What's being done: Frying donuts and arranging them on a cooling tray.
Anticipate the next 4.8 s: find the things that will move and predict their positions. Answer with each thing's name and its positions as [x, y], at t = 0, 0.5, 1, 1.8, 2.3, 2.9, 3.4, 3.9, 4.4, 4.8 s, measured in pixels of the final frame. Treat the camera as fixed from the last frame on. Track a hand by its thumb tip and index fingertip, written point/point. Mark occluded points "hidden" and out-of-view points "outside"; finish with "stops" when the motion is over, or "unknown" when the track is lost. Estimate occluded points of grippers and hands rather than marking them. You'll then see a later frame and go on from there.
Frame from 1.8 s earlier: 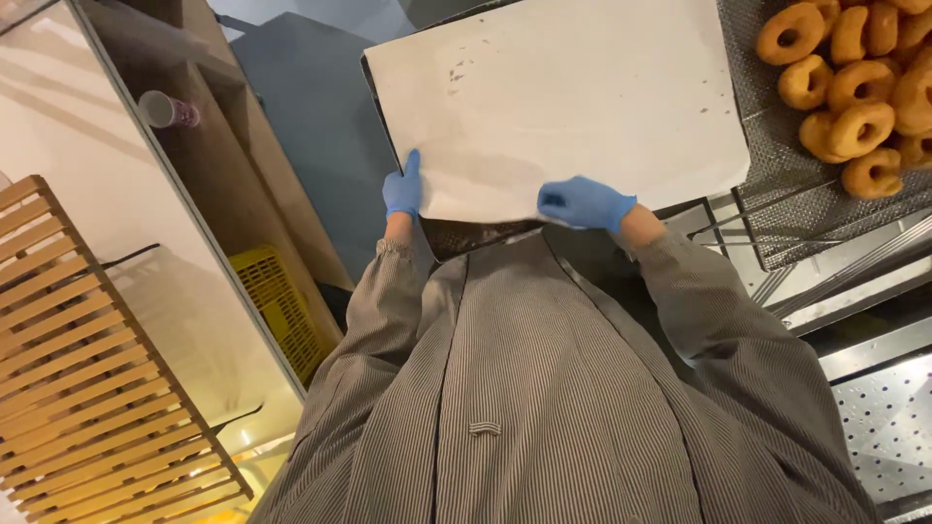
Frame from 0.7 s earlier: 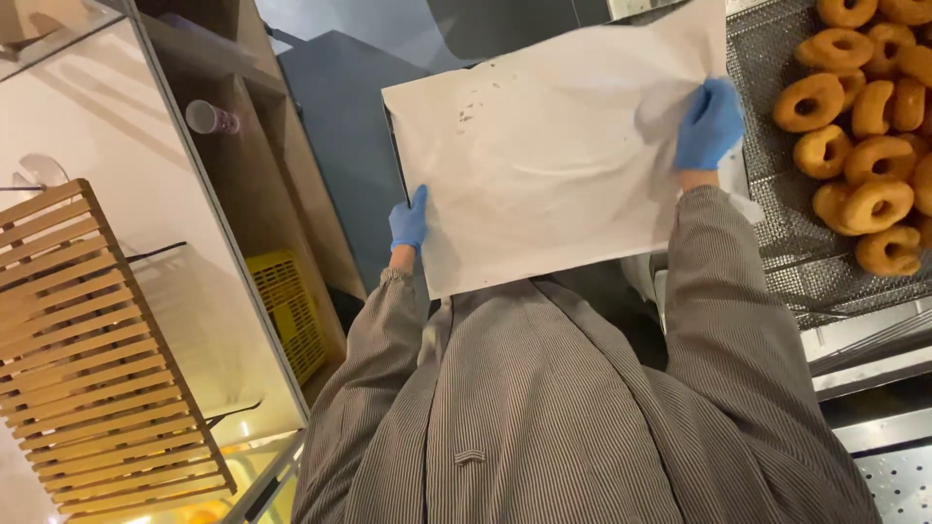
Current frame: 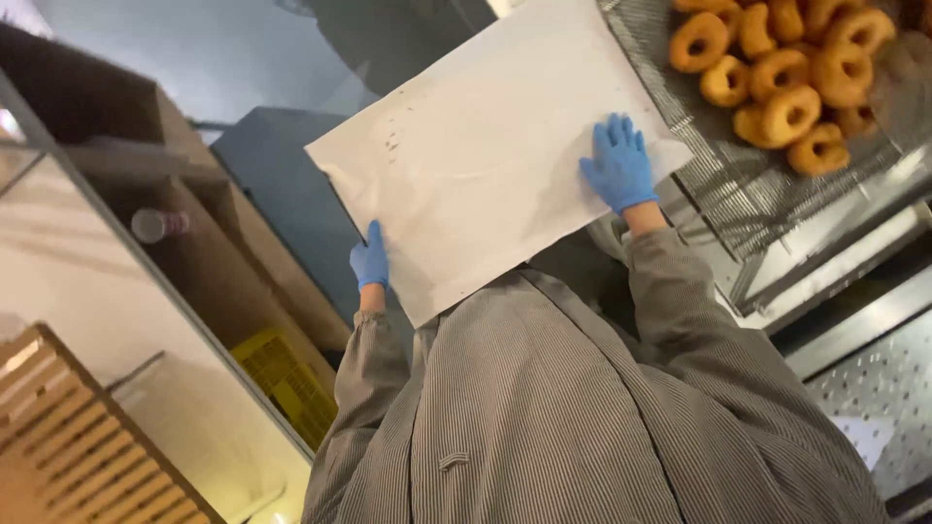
metal tongs: hidden hidden hidden [761, 196] [743, 167] [689, 106] [712, 107] [599, 123] [634, 130] [717, 145]
fried donut: [791, 114] [791, 114] [791, 114] [791, 114] [768, 106] [592, 39] [595, 40] [604, 35] [600, 28] [593, 31]
fried donut: [699, 44] [699, 44] [699, 44] [699, 44] [699, 44] [699, 44] [716, 53] [627, 74] [615, 69] [607, 75]
right hand: [586, 154]/[601, 116] [620, 173]/[643, 152] [678, 185]/[716, 167] [721, 227]/[756, 232] [716, 206]/[747, 200] [647, 142]/[689, 125] [688, 153]/[728, 130] [606, 163]/[633, 142] [638, 178]/[665, 166] [696, 178]/[725, 178]

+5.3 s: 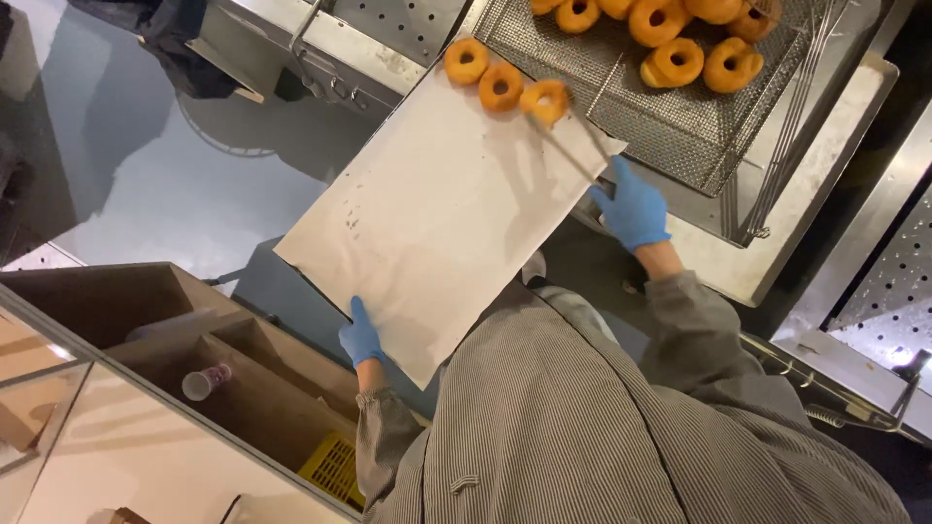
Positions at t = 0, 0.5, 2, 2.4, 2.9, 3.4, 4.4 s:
metal tongs: [575, 146] [659, 64] [688, 65] [486, 138] [469, 138] [590, 67] [525, 118]
fried donut: [466, 61] [455, 60] [457, 63] [464, 58] [462, 53] [449, 71] [440, 58]
fried donut: [501, 87] [490, 84] [491, 86] [497, 82] [494, 77] [481, 92] [476, 81]
fried donut: [545, 100] [527, 108] [529, 109] [532, 108] [528, 103] [516, 114] [513, 103]
fried donut: [714, 6] [714, 6] [566, 136] [569, 136] [567, 129] [550, 139] [548, 125]
fried donut: [658, 20] [658, 20] [663, 16] [439, 118] [429, 92] [420, 106] [413, 96]
fried donut: hidden hidden [560, 9] [560, 9] [560, 9] [560, 9] [448, 125]
left hand: [357, 297]/[368, 321] [351, 301]/[367, 326] [358, 303]/[377, 328] [374, 291]/[387, 317] [381, 293]/[396, 313] [364, 309]/[373, 333] [360, 311]/[368, 328]
right hand: [591, 188]/[615, 159] [645, 110]/[682, 91] [698, 117]/[716, 86] [504, 173]/[522, 145] [498, 172]/[512, 141] [602, 101]/[626, 79] [545, 157]/[563, 125]

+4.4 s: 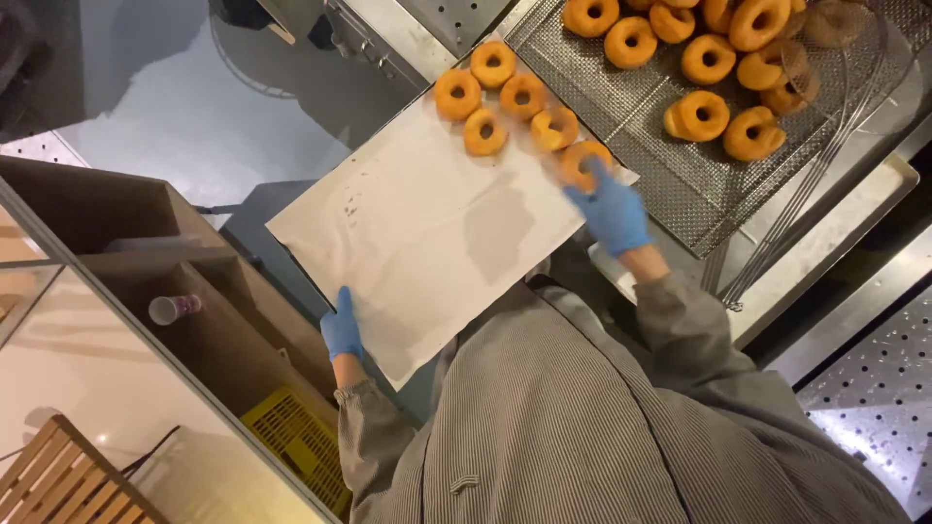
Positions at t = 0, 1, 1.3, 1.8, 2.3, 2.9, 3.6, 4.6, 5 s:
metal tongs: [561, 146] [650, 163] [711, 111] [602, 227] [726, 157] [689, 140] [583, 105] [524, 135] outside
fried donut: [631, 42] [517, 166] [518, 172] [519, 170] [519, 170] [518, 170] [518, 171] [513, 166] [512, 163]
fried donut: [708, 58] [708, 58] [710, 70] [548, 204] [551, 207] [552, 206] [551, 206] [545, 201] [545, 199]
fried donut: [698, 116] [698, 116] [698, 116] [698, 116] [698, 116] [652, 95] [424, 137] [417, 133] [419, 131]
fried donut: [591, 13] [591, 13] [591, 13] [591, 13] [591, 13] [591, 13] [591, 13] [450, 170] [450, 169]
left hand: [347, 289]/[350, 307] [347, 291]/[349, 309] [349, 290]/[351, 308] [345, 292]/[356, 317] [345, 296]/[357, 322] [349, 299]/[363, 325] [360, 294]/[364, 315] stops
right hand: [570, 188]/[594, 162] [655, 201]/[682, 177] [695, 149]/[727, 149] [648, 269]/[654, 226] [723, 209]/[762, 187] [708, 188]/[732, 159] [576, 125]/[601, 97] [552, 160]/[576, 157] [610, 24]/outside

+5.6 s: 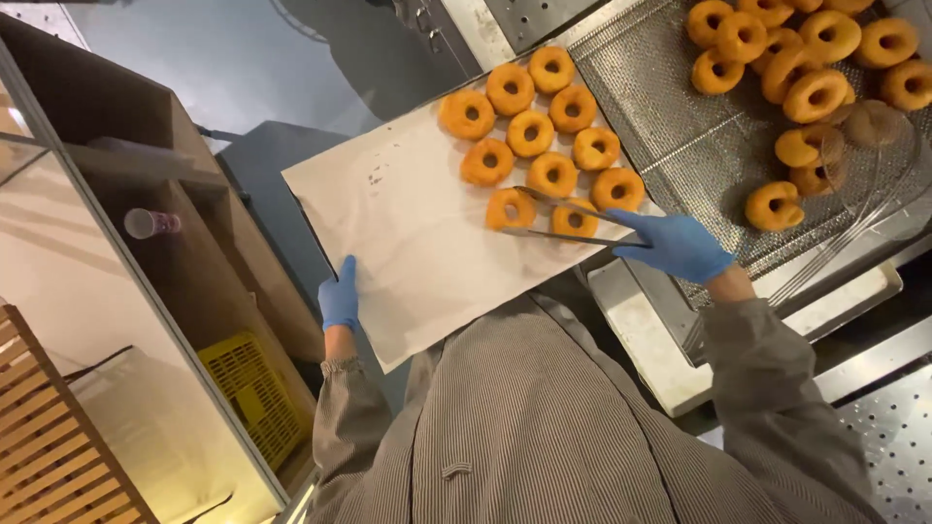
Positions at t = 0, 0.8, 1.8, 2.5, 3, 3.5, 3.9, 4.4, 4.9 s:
metal tongs: [568, 218] [747, 94] [633, 157] [738, 131] [679, 141] [527, 117] [717, 55] [546, 182] [675, 24]
fried donut: [550, 68] [539, 74] [541, 68] [545, 70] [544, 72] [539, 65] [546, 66] [546, 66] [536, 56]
fried donut: [709, 22] [699, 36] [573, 126] [530, 257] [531, 256] [530, 248] [533, 250] [533, 251] [527, 243]
fried donut: [717, 70] [717, 70] [717, 70] [717, 70] [640, 89] [413, 134] [419, 134] [418, 135] [409, 129]
fried donut: hidden hidden hidden hidden [692, 26] [692, 26] [708, 13] [490, 151] [430, 180]
right hand: [625, 250]/[614, 209] [753, 148]/[764, 125] [669, 212]/[675, 173] [731, 174]/[767, 164] [687, 189]/[710, 167] [550, 150]/[573, 136] [707, 87]/[740, 79] [593, 214]/[594, 176] [678, 62]/[720, 44]

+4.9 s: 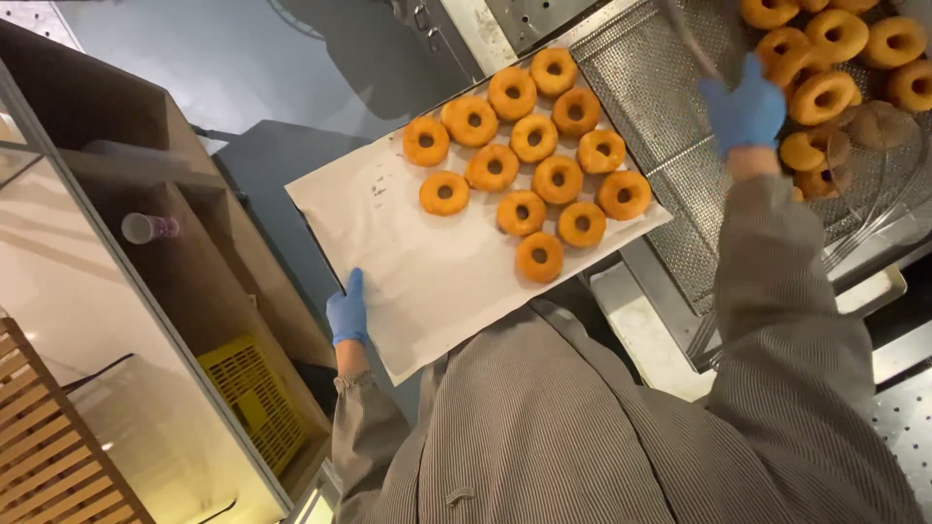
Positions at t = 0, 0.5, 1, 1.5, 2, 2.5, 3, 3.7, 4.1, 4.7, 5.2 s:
black baking tray: [476, 211] [479, 213] [485, 209] [493, 206] [490, 206] [471, 216] [477, 211] [476, 215] [474, 217] [481, 220] [494, 205]
white parchment sheet: [476, 211] [479, 213] [485, 209] [493, 206] [490, 206] [471, 216] [477, 211] [476, 215] [474, 217] [481, 220] [494, 205]
metal tongs: [696, 44] [729, 51] [559, 167] [447, 162] [542, 263] [791, 264] [675, 280] [800, 228] [795, 227] [749, 215] [446, 194]
fried donut: [553, 70] [554, 72] [560, 67] [564, 73] [571, 73] [564, 77] [565, 75] [570, 80] [564, 77] [560, 79] [573, 74]
fried donut: [575, 111] [576, 114] [582, 110] [588, 114] [593, 115] [585, 117] [587, 116] [591, 121] [585, 118] [584, 119] [594, 113]
fried donut: [601, 151] [602, 153] [609, 150] [614, 155] [619, 156] [610, 156] [612, 155] [613, 159] [608, 157] [610, 156] [620, 152]
fried donut: [623, 195] [626, 197] [636, 190] [637, 199] [641, 200] [635, 199] [636, 200] [637, 202] [632, 199] [635, 198] [643, 195]
fried donut: [511, 93] [512, 96] [518, 91] [524, 93] [530, 93] [521, 98] [522, 95] [528, 99] [521, 99] [518, 101] [531, 92]
fried donut: [533, 138] [533, 142] [540, 135] [547, 136] [551, 138] [543, 142] [544, 139] [546, 143] [541, 142] [542, 144] [554, 136]
fried donut: [558, 179] [557, 183] [566, 179] [578, 174] [575, 181] [568, 182] [568, 180] [571, 183] [566, 181] [570, 183] [578, 176]
fried donut: [581, 224] [581, 229] [588, 224] [581, 230] [598, 226] [591, 226] [590, 226] [590, 228] [588, 227] [593, 226] [601, 220]
fried donut: [470, 119] [469, 124] [475, 117] [482, 120] [487, 119] [480, 126] [480, 122] [484, 125] [479, 125] [478, 129] [491, 118]
fried donut: [492, 167] [490, 171] [498, 166] [503, 166] [509, 166] [501, 171] [501, 168] [504, 171] [499, 171] [502, 174] [514, 163]
fried donut: [520, 214] [518, 217] [528, 210] [533, 215] [538, 211] [531, 214] [530, 211] [532, 213] [529, 212] [533, 215] [544, 202]
fried donut: [539, 258] [537, 262] [547, 255] [553, 256] [555, 255] [548, 259] [547, 258] [550, 257] [547, 255] [554, 258] [569, 245]
fried donut: [425, 141] [424, 144] [423, 144] [438, 133] [441, 137] [436, 147] [435, 143] [442, 143] [436, 146] [436, 151] [446, 137]
fried donut: [444, 192] [443, 195] [449, 194] [451, 196] [456, 195] [456, 198] [454, 195] [459, 194] [457, 196] [456, 202] [463, 187]
fried donut: hidden hidden [433, 134] [393, 142] [495, 234] [486, 230] [486, 227] [487, 227] [483, 227] [488, 230] [494, 215]
fried donut: [792, 225] [792, 225] [792, 225] [792, 225] [792, 225] [792, 225] [643, 212] [505, 273] [503, 274] [509, 277] [510, 270]
fried donut: [810, 148] [810, 148] [810, 148] [810, 148] [810, 148] [810, 148] [810, 148] [810, 148] [819, 169] [745, 156] [405, 171]
left hand: [356, 276]/[361, 294] [356, 275]/[361, 288] [367, 269]/[372, 297] [371, 270]/[374, 296] [372, 267]/[374, 295] [371, 276]/[371, 301] [369, 271]/[368, 294] [371, 271]/[370, 293] [369, 275]/[365, 296] [375, 280]/[372, 304] [378, 269]/[375, 291]
right hand: [698, 82]/[740, 65] [727, 87]/[753, 69] [585, 229]/[600, 187] [480, 188]/[487, 160] [583, 290]/[577, 283] [754, 294]/[788, 305] [694, 332]/[712, 298] [770, 256]/[819, 260] [762, 265]/[803, 261] [735, 260]/[762, 251] [484, 243]/[496, 203]

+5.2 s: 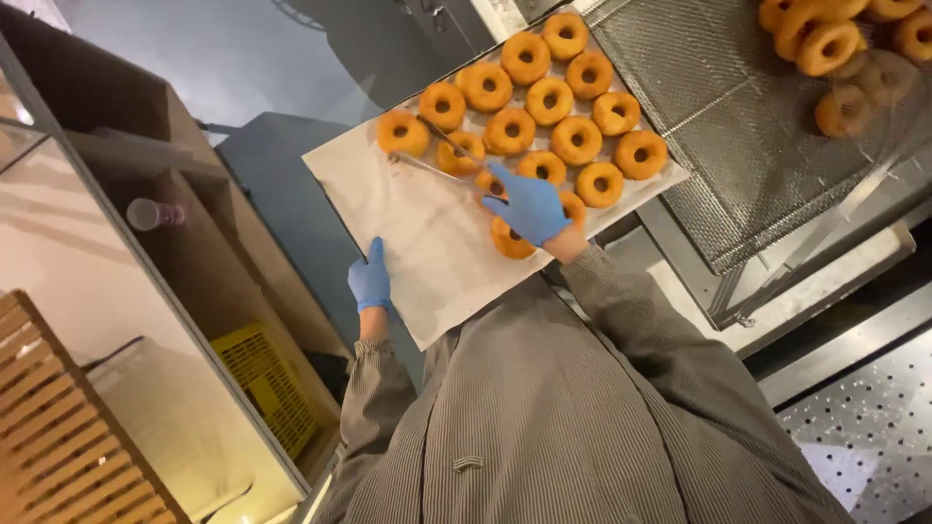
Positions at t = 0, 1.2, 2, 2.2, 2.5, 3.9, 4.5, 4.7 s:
black baking tray: [492, 175] [486, 174] [479, 182] [478, 180] [481, 169] [475, 171] [478, 155] [472, 155]
white parchment sheet: [492, 175] [486, 174] [479, 182] [478, 180] [481, 169] [475, 171] [478, 155] [472, 155]
metal tongs: [444, 157] [562, 179] [807, 66] [803, 64] [718, 115] [718, 189] [521, 51] [516, 49]
fried donut: [565, 35] [561, 34] [559, 35] [555, 29] [548, 21] [552, 28] [549, 9] [543, 9]
fried donut: [588, 74] [585, 75] [583, 73] [581, 67] [577, 59] [580, 63] [581, 41] [574, 42]
fried donut: [641, 154] [638, 157] [633, 155] [633, 147] [632, 142] [632, 145] [617, 145] [612, 144]
fried donut: [524, 57] [521, 56] [518, 58] [513, 53] [508, 46] [511, 48] [506, 38] [504, 34]
fried donut: [549, 100] [545, 101] [542, 102] [538, 98] [536, 90] [540, 92] [538, 79] [530, 81]
fried donut: [575, 140] [574, 141] [568, 142] [566, 139] [566, 130] [568, 133] [565, 122] [560, 122]
fried donut: [600, 183] [597, 185] [592, 186] [592, 181] [591, 175] [593, 178] [591, 166] [584, 166]
fried donut: [485, 86] [481, 86] [477, 88] [473, 85] [469, 79] [471, 81] [469, 66] [464, 70]
fried donut: [510, 131] hidden [503, 134] [499, 131] [498, 124] [499, 126] [499, 112] [494, 115]
fried donut: [542, 169] [537, 175] [533, 175] [531, 172] [530, 165] [532, 170] [532, 155] [527, 157]
fried donut: [569, 211] [557, 218] [554, 218] [552, 214] [554, 208] [555, 211] [554, 201] [548, 201]
fried donut: [441, 106] [437, 106] [434, 109] [430, 107] [426, 101] [427, 103] [427, 90] [421, 92]
fried donut: [460, 153] [454, 153] [453, 153] [449, 152] [448, 147] [449, 148] [448, 136] [443, 139]
fried donut: [402, 134] [396, 134] [396, 133] [393, 133] [388, 129] [389, 132] [386, 120] [381, 122]
fried donut: [829, 48] [504, 133] [416, 180] [414, 180] [408, 175] [409, 179] [406, 167] [400, 168]
fried donut: [798, 29] [798, 29] [799, 21] [803, 8] [678, 58] [445, 218] [440, 207] [434, 208]
fried donut: [843, 112] [843, 112] [843, 112] [843, 112] [843, 112] [684, 123] [461, 17] [454, 19]
right hand: [484, 205]/[494, 164] [617, 224]/[615, 177] [787, 107]/[813, 102] [800, 104]/[812, 92] [740, 166]/[761, 132] [730, 250]/[752, 225] [559, 98]/[568, 57] [556, 98]/[564, 59]

